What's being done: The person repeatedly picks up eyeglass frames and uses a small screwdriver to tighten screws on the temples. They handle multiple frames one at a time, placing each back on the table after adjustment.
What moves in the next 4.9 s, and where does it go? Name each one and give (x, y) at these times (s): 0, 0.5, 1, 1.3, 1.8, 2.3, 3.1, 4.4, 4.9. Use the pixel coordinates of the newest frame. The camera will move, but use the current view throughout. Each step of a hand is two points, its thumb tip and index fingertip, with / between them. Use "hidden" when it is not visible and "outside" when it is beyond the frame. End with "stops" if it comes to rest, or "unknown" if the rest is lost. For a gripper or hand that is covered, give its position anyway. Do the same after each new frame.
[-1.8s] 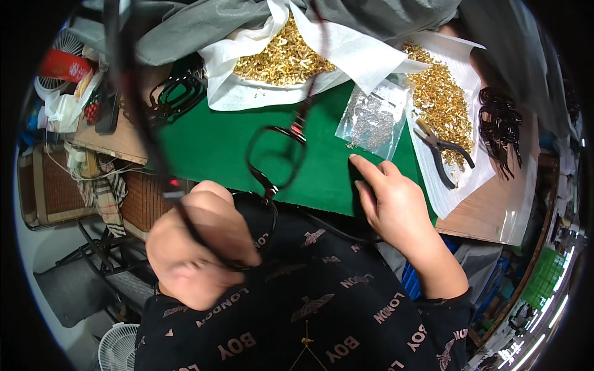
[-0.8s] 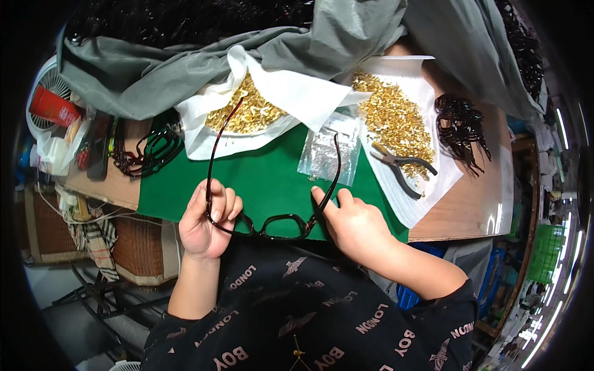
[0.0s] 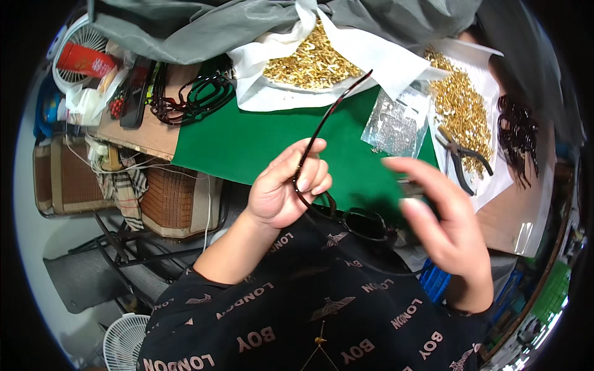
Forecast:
dark tortoiseshell eyeglass frame: (340, 217) (319, 204) (319, 201) (315, 189) (201, 137) (201, 127) stops
dark tortoiseshell eyeglass frame: hidden hidden hidden hidden hidden hidden (108, 175) (324, 173) (327, 171)
teal and red electric screwdriver: (411, 190) (344, 182) (344, 184) (345, 188) (392, 189) (402, 186) (300, 89) (420, 202) (417, 206)
left hand: (290, 152)/(324, 141) (296, 148)/(328, 139) (301, 150)/(330, 144) (307, 151)/(335, 139) (260, 173)/(260, 161) (251, 73)/(249, 57) (60, 117)/(51, 69) (377, 224)/(396, 150) (377, 222)/(389, 160)
right hand: (410, 202)/(400, 162) (339, 199)/(326, 169) (340, 195)/(328, 166) (349, 196)/(332, 160) (386, 191)/(378, 162) (391, 187)/(388, 164) (299, 98)/(305, 88) (380, 205)/(385, 199) (379, 207)/(383, 199)

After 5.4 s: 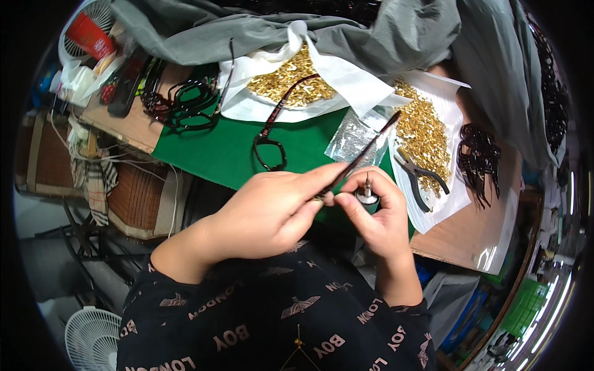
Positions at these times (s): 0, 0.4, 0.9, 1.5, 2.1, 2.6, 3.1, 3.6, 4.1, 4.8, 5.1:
dark tortoiseshell eyeglass frame: (283, 167) (264, 155) (279, 162) (285, 171) (277, 168) (254, 175) (271, 164) (291, 168) (291, 170) (297, 175) (294, 175)
teal and red electric screwdriver: (368, 197) (376, 208) stops
black-handled pliers: (418, 175) (416, 171) (428, 185) (342, 216) (402, 203) (407, 159) (427, 168) (385, 184) (375, 188) (355, 211) (351, 221)
small gold temple ornament: (319, 198) (263, 189) (312, 196) hidden hidden hidden hidden hidden hidden hidden hidden
left hand: (310, 205)/(337, 165) (269, 193)/(282, 129) (303, 209)/(331, 156) (312, 222)/(353, 181) (254, 214)/(274, 162) (240, 135)/(233, 108) (317, 212)/(327, 184) (335, 209)/(348, 180) (338, 213)/(347, 182) (321, 219)/(344, 178) (325, 228)/(349, 186)
right hand: (341, 197)/(349, 191) (409, 189)/(425, 171) (417, 199)/(427, 182) (359, 229)/(357, 204) (408, 217)/(404, 200) (412, 168)/(417, 160) (418, 177)/(423, 172) (345, 200)/(347, 200) (337, 203)/(342, 198) (357, 228)/(363, 207) (349, 231)/(360, 216)

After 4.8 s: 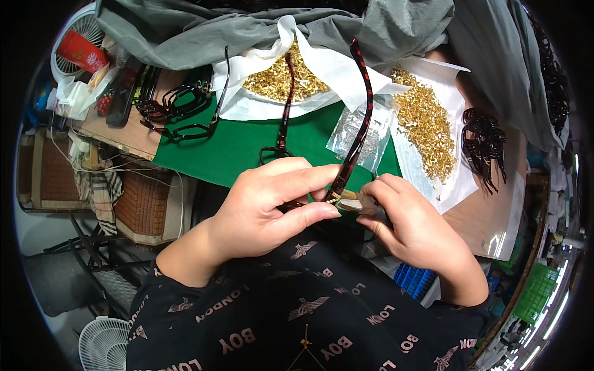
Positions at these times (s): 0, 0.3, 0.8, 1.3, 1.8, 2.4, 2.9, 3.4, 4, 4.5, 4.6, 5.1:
dark tortoiseshell eyeglass frame: (297, 172) (294, 172) (307, 259) (300, 240) (287, 230) (279, 221) (238, 183) (286, 209) (274, 205) (264, 193) (262, 184) (266, 169)
teal and red electric screwdriver: (382, 200) (382, 200) (382, 200) (382, 200) (352, 168) hidden hidden (311, 184) (307, 188) (386, 186) (403, 183) hidden
black-handled pliers: (360, 204) (357, 215) (389, 272) (411, 173) stops
left hand: (325, 215)/(346, 171) (329, 224)/(351, 180) (243, 174)/(277, 168) (210, 205)/(253, 198) (213, 195)/(243, 207) (203, 191)/(232, 181) (178, 157)/(203, 126) (265, 167)/(294, 156) (263, 164)/(291, 153) (219, 132)/(245, 121) (223, 134)/(228, 113) (297, 218)/(297, 208)
right hand: (363, 222)/(367, 200) (355, 225)/(365, 209) (385, 261)/(380, 245) (381, 197)/(399, 166) (348, 180)/(358, 165) (340, 190)/(331, 162) (340, 190)/(332, 162) (313, 200)/(299, 171) (301, 200)/(292, 173) (366, 206)/(367, 173) (389, 191)/(391, 167) (345, 194)/(342, 173)

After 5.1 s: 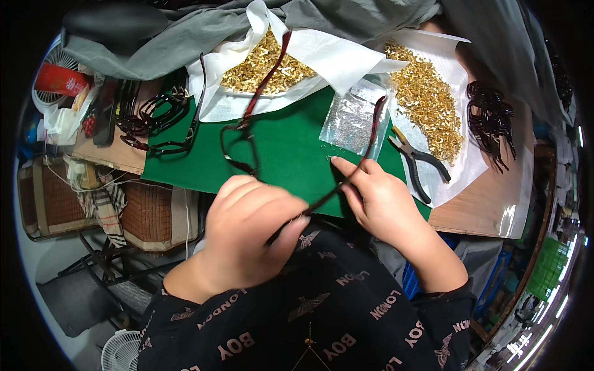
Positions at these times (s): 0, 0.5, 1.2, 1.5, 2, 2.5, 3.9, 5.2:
dark tortoiseshell eyeglass frame: (252, 174) (260, 204) (267, 206) (269, 208) (285, 212) (175, 149) hidden hidden
teal and red electric screwdriver: hidden hidden (291, 186) (295, 185) (336, 214) (362, 190) (349, 169) (349, 169)
stack of dark eyeglass frames: (154, 113) (154, 113) (154, 113) (154, 113) (154, 113) (154, 113) (495, 122) hidden
left hand: (293, 224)/(291, 214) (193, 161)/(218, 145) (244, 158)/(273, 145) (250, 160)/(278, 145) (251, 234)/(291, 161) (220, 166)/(227, 145) (299, 208)/(330, 177) (67, 105)/(54, 78)
right hand: (347, 187)/(341, 164) (375, 180)/(368, 154) (287, 200)/(271, 175) (287, 196)/(271, 173) (325, 230)/(299, 190) (348, 201)/(337, 175) (506, 133)/(508, 134) (259, 104)/(258, 92)

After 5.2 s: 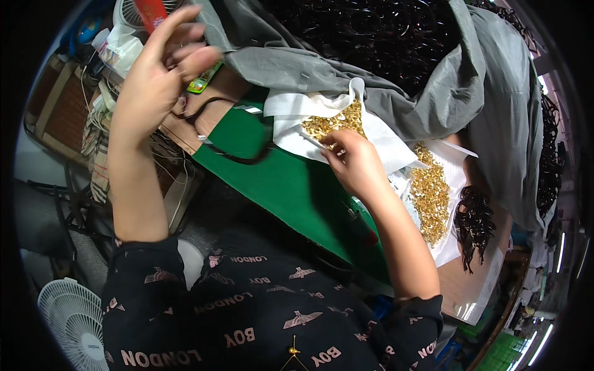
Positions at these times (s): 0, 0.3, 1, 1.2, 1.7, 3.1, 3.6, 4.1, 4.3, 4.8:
dark tortoiseshell eyeglass frame: (200, 121) (138, 168) (294, 211) (319, 219) (318, 206) (289, 196) (295, 189) (319, 200) (323, 188) (331, 202)
small gold temple ornament: hidden hidden (378, 192) (359, 232) (350, 237) hidden (339, 217) (331, 237) (332, 234) (335, 223)
left hand: (199, 47)/(199, 8) (157, 126)/(158, 102) (287, 247)/(315, 170) (331, 247)/(350, 188) (336, 246)/(355, 211) (321, 233)/(339, 200) (328, 231)/(347, 193) (332, 249)/(345, 219) (318, 226)/(333, 205) (334, 235)/(352, 204)
right hand: (323, 154)/(326, 144) (317, 138)/(322, 134) (376, 197)/(384, 192) (360, 238)/(368, 228) (352, 240)/(357, 231) (342, 227)/(340, 214) (335, 225)/(341, 217) (331, 240)/(335, 224) (389, 237)/(401, 222) (406, 251)/(419, 236)

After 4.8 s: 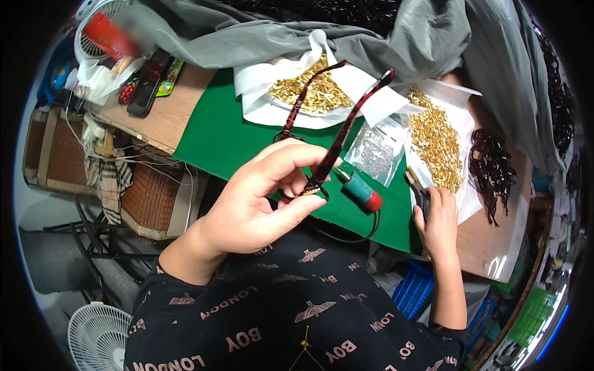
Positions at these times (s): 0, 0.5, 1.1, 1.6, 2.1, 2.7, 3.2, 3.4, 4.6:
dark tortoiseshell eyeglass frame: (302, 167) (318, 181) (331, 194) (332, 189) (327, 200) (311, 176) (261, 180) (268, 173) (259, 172)
black-handled pliers: (420, 193) (400, 212) (343, 220) (345, 219) (337, 231) (435, 217) (451, 202) (455, 197) (351, 172)
small gold temple ornament: (312, 190) (326, 204) hidden hidden hidden hidden hidden (225, 143) hidden
left hand: (315, 204)/(327, 163) (324, 219)/(343, 176) (326, 232)/(354, 183) (323, 223)/(353, 174) (322, 244)/(348, 190) (252, 206)/(272, 147) (208, 134)/(231, 114) (211, 131)/(240, 110) (302, 206)/(313, 166)
right hand: (421, 208)/(432, 189) (392, 233)/(396, 209) (357, 236)/(363, 214) (351, 239)/(355, 212) (343, 252)/(348, 228) (427, 223)/(427, 210) (442, 208)/(448, 206) (446, 207)/(450, 206) (317, 188)/(313, 185)

